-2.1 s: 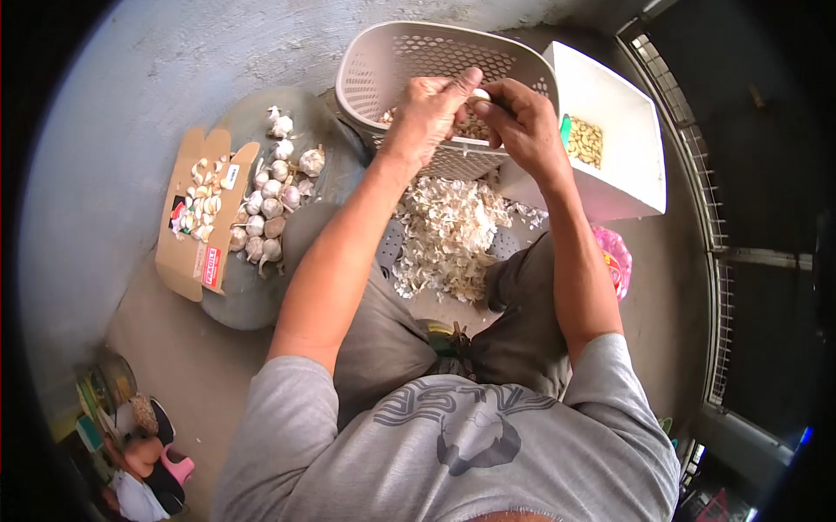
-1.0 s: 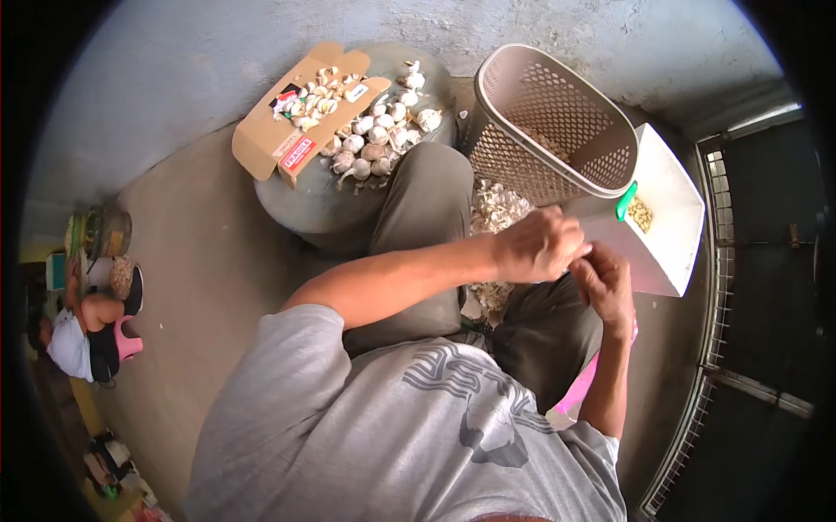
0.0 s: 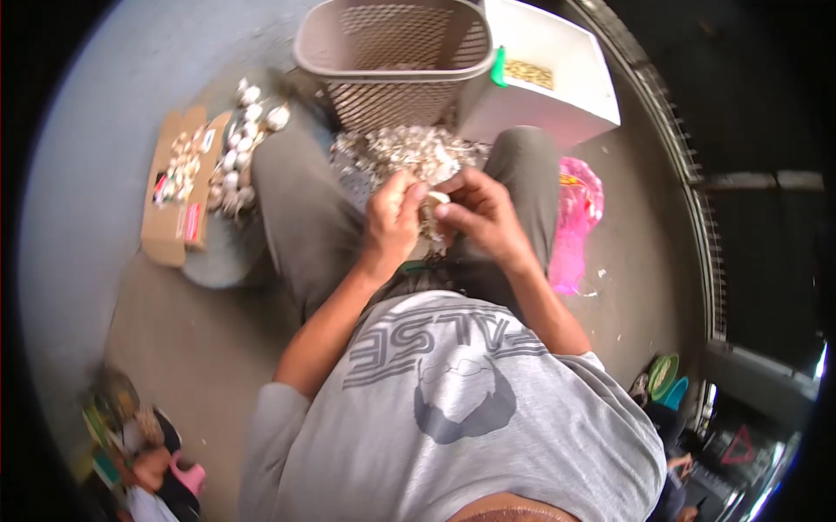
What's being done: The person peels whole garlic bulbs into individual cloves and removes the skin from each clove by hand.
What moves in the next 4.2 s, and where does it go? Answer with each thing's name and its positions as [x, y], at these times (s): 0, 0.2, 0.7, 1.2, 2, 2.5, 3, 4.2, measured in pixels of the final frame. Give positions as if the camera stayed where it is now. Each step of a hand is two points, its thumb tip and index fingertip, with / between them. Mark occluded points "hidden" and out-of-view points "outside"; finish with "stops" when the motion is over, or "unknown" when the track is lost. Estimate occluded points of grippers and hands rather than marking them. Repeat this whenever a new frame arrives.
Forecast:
garlic clove: [439, 197] [429, 203] [442, 192] [466, 129] hidden hidden hidden hidden
left hand: [422, 184]/[421, 196] [422, 188]/[420, 203] [424, 187]/[421, 196] [433, 185]/[430, 192] [453, 158]/[452, 127] [423, 137]/[436, 94] [419, 125]/[399, 110] [428, 150]/[423, 137]
right hand: [439, 207]/[442, 194] [435, 213]/[439, 205] [441, 191]/[436, 184] [467, 129]/[467, 121] [400, 207]/[385, 152] [450, 189]/[437, 81] [641, 137]/[578, 99] [506, 88]/[505, 89]

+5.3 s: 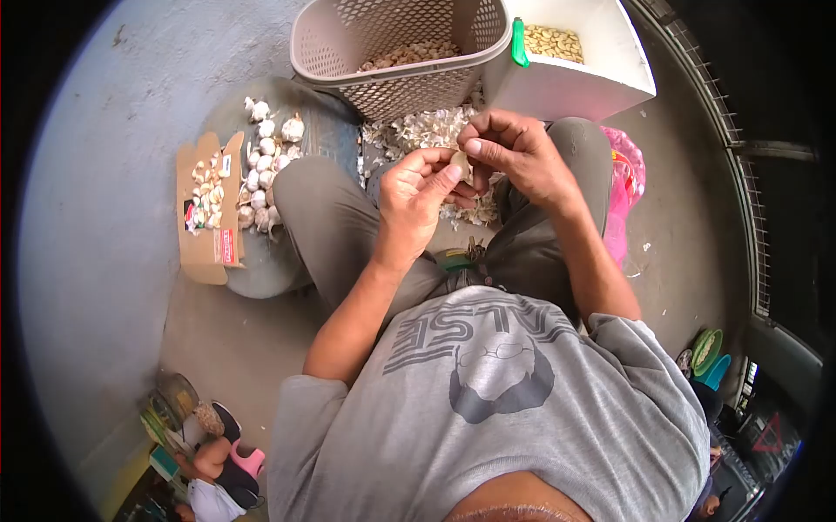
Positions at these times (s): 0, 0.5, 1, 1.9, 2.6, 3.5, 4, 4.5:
garlic clove: [460, 164] [461, 207] [453, 203] [449, 200] [449, 199] [447, 198] [447, 134] [445, 50]
left hand: [460, 164]/[464, 157] [455, 205]/[460, 200] [457, 205]/[463, 197] [446, 200]/[455, 187] [444, 199]/[456, 189] [438, 196]/[453, 191] [446, 196]/[456, 197] [429, 190]/[458, 192]
right hand: [466, 144]/[465, 149] [470, 201]/[470, 203] [460, 204]/[461, 199] [464, 200]/[468, 201] [460, 209]/[466, 205] [529, 128]/[528, 118] [451, 226]/[450, 210] [507, 68]/[511, 32]

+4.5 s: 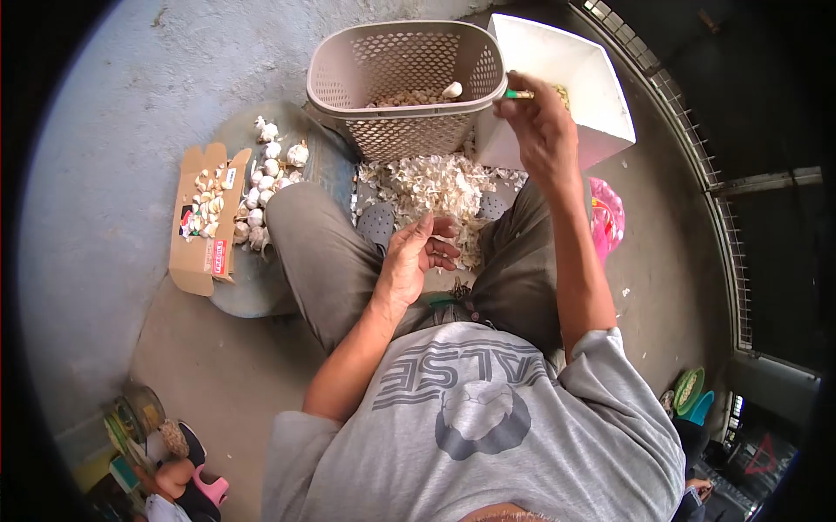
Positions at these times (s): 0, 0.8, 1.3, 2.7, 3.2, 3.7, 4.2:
pink mesh garlic sack: [605, 219] [605, 219] [605, 219] [605, 219] [605, 219] [577, 248] [584, 228]
left hand: [425, 216]/[450, 223] [467, 214]/[456, 156] [451, 226]/[451, 202] [457, 247]/[455, 223] [535, 279]/[552, 225] [479, 260]/[477, 241] [468, 264]/[466, 251]
right hand: [503, 110]/[508, 78] [542, 95]/[466, 86] [432, 114]/[432, 111] [591, 118]/[592, 102] [623, 212]/[541, 176] [577, 309]/[570, 306] [604, 230]/[599, 230]

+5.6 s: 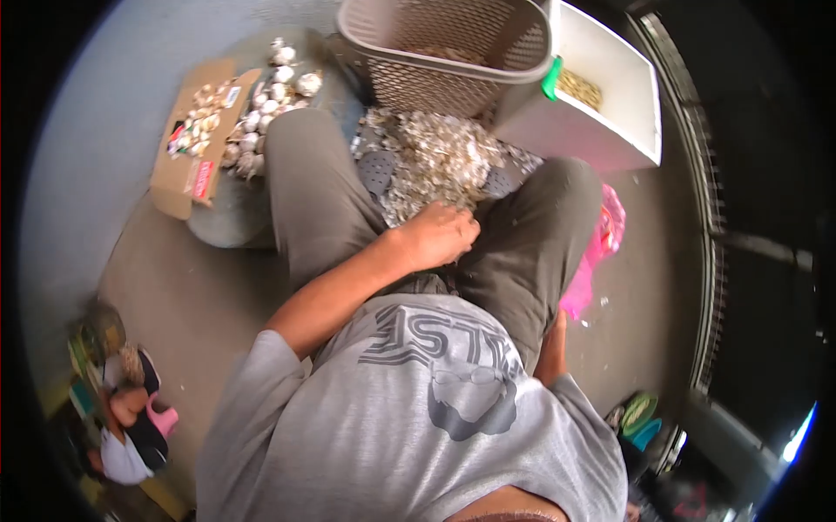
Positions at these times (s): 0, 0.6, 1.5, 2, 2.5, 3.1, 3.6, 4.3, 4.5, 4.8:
whole garlic bulb with stem: hidden [585, 166] [451, 92] [409, 84] [456, 98] [469, 84] [464, 94] [470, 83] [452, 89] [439, 87]
left hand: [464, 249]/[464, 233] [520, 146]/[534, 167] [474, 81]/[472, 99] [421, 43]/[420, 72] [471, 74]/[465, 97] [477, 79]/[464, 73] [446, 87]/[445, 91] [441, 64]/[456, 61] [450, 60]/[467, 80] [436, 56]/[445, 76]
right hand: [553, 292]/[547, 289] [591, 169]/[584, 148] [451, 115]/[454, 122] [446, 127]/[456, 148] [453, 118]/[460, 122] [484, 90]/[475, 103] [493, 99]/[488, 113] [501, 94]/[499, 108] [477, 94]/[472, 107] [464, 110]/[460, 125]

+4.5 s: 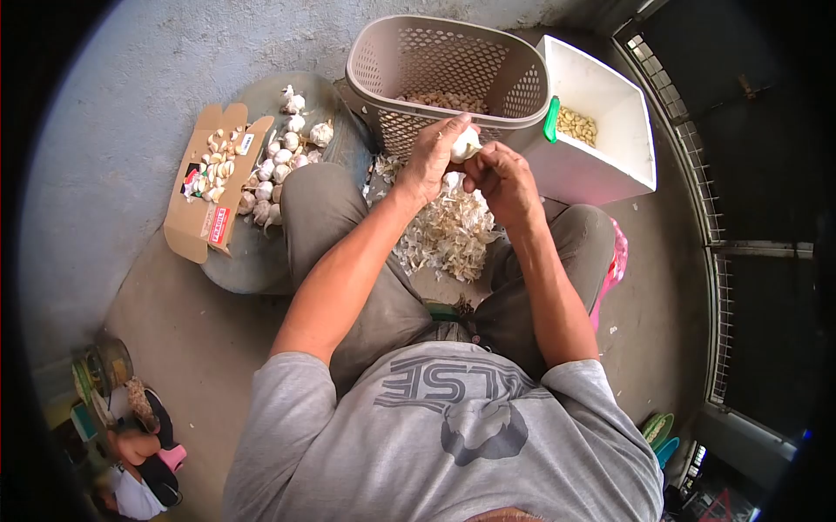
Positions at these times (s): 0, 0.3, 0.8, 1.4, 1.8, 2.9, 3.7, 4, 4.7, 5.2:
whole garlic bulb with stem: [464, 144] [451, 142] [465, 144] [458, 145] [459, 149] [475, 142] [471, 139] [488, 135] [470, 142] [463, 143]
left hand: [461, 116]/[476, 134] [447, 111]/[456, 130] [470, 117]/[467, 145] [460, 123]/[461, 147] [459, 119]/[467, 137] [457, 125]/[456, 139] [452, 121]/[455, 130] [466, 116]/[474, 128] [458, 111]/[475, 135] [465, 113]/[477, 136]
right hand: [487, 148]/[483, 161] [475, 163]/[472, 177] [484, 153]/[481, 156] [468, 155]/[467, 167] [474, 155]/[471, 166] [503, 147]/[496, 158] [497, 144]/[498, 163] [505, 142]/[501, 153] [486, 149]/[478, 161] [476, 154]/[470, 167]

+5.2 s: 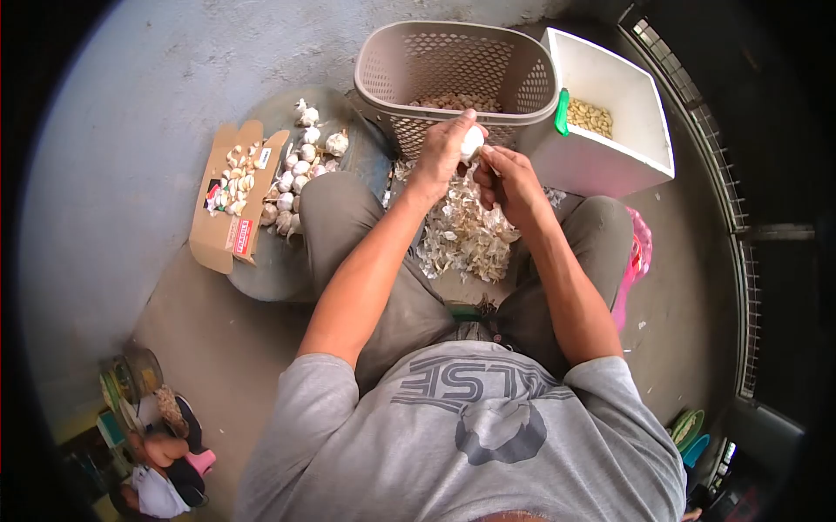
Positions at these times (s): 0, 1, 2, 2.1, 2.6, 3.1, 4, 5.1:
left hand: [469, 113]/[484, 134] [463, 127]/[474, 143] [474, 119]/[485, 141] [477, 122]/[487, 144] [483, 141]/[488, 155] [462, 120]/[471, 138] [471, 115]/[478, 134] [459, 110]/[470, 129]
right hand: [484, 152]/[480, 166] [467, 167]/[470, 182] [492, 153]/[499, 159] [490, 155]/[499, 159] [475, 168]/[485, 168] [486, 185]/[488, 175] [476, 150]/[478, 159] [482, 149]/[485, 147]

